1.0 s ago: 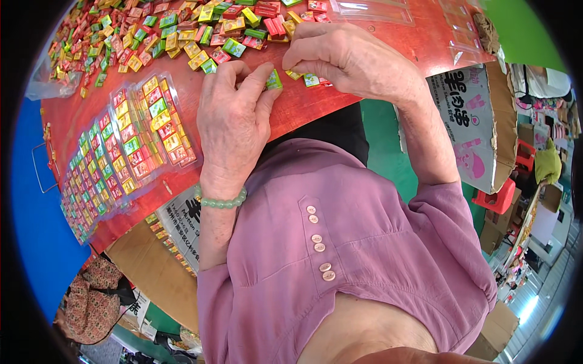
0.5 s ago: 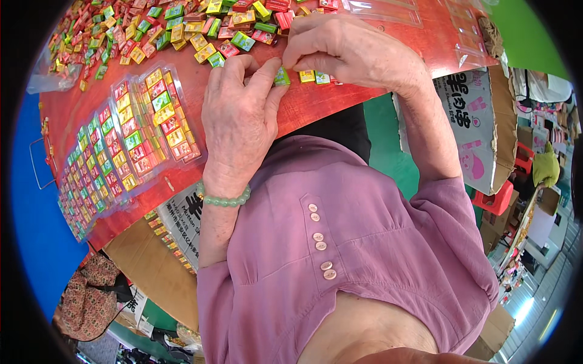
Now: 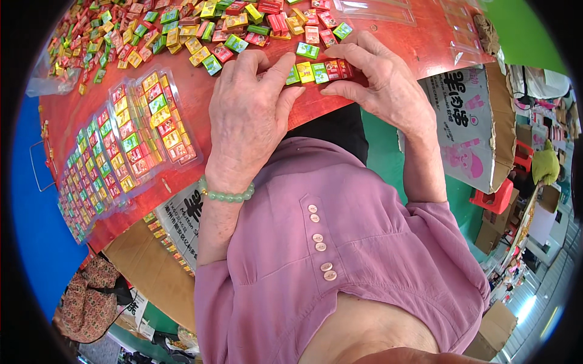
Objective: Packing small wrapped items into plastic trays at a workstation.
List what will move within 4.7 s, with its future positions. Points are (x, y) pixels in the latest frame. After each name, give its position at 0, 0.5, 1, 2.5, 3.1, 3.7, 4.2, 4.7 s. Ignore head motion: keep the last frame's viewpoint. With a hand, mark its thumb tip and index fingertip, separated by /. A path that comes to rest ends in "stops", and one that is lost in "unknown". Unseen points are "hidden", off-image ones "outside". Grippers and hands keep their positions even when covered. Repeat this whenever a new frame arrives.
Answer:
row of colorful wrapped candies: (306, 73) (310, 73) (321, 75) (367, 9) (367, 3) outside outside outside
left hand: (297, 91)/(289, 58) (303, 85)/(301, 62) (312, 85)/(311, 62) (361, 17)/(354, 1) (347, 10)/outside (343, 3)/outside (343, 3)/outside (342, 6)/outside
right hand: (328, 90)/(329, 53) (322, 84)/(316, 58) (334, 89)/(334, 62) (378, 20)/(374, 2) (389, 14)/(390, 4) (392, 9)/(395, 5) (390, 17)/(392, 4) (370, 23)/outside

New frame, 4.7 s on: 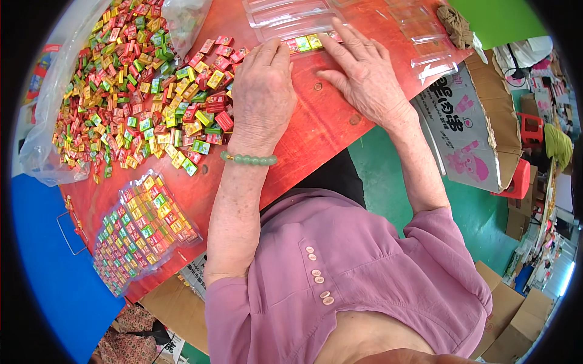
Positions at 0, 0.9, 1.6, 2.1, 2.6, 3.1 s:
row of colorful wrapped candies: (313, 42) (316, 39) (317, 38) (312, 42) (313, 38) (333, 80)
clear plastic tray: (294, 16) (300, 16) (298, 16) (295, 22) (302, 43) (313, 77)
left hand: (287, 67)/(284, 45) (285, 68)/(284, 42) (292, 72)/(288, 39) (294, 74)/(293, 38) (301, 66)/(296, 38) (275, 117)/(263, 83)
right hand: (322, 72)/(324, 32) (298, 84)/(299, 44) (297, 87)/(303, 42) (302, 76)/(320, 30) (308, 69)/(327, 26) (322, 117)/(342, 69)

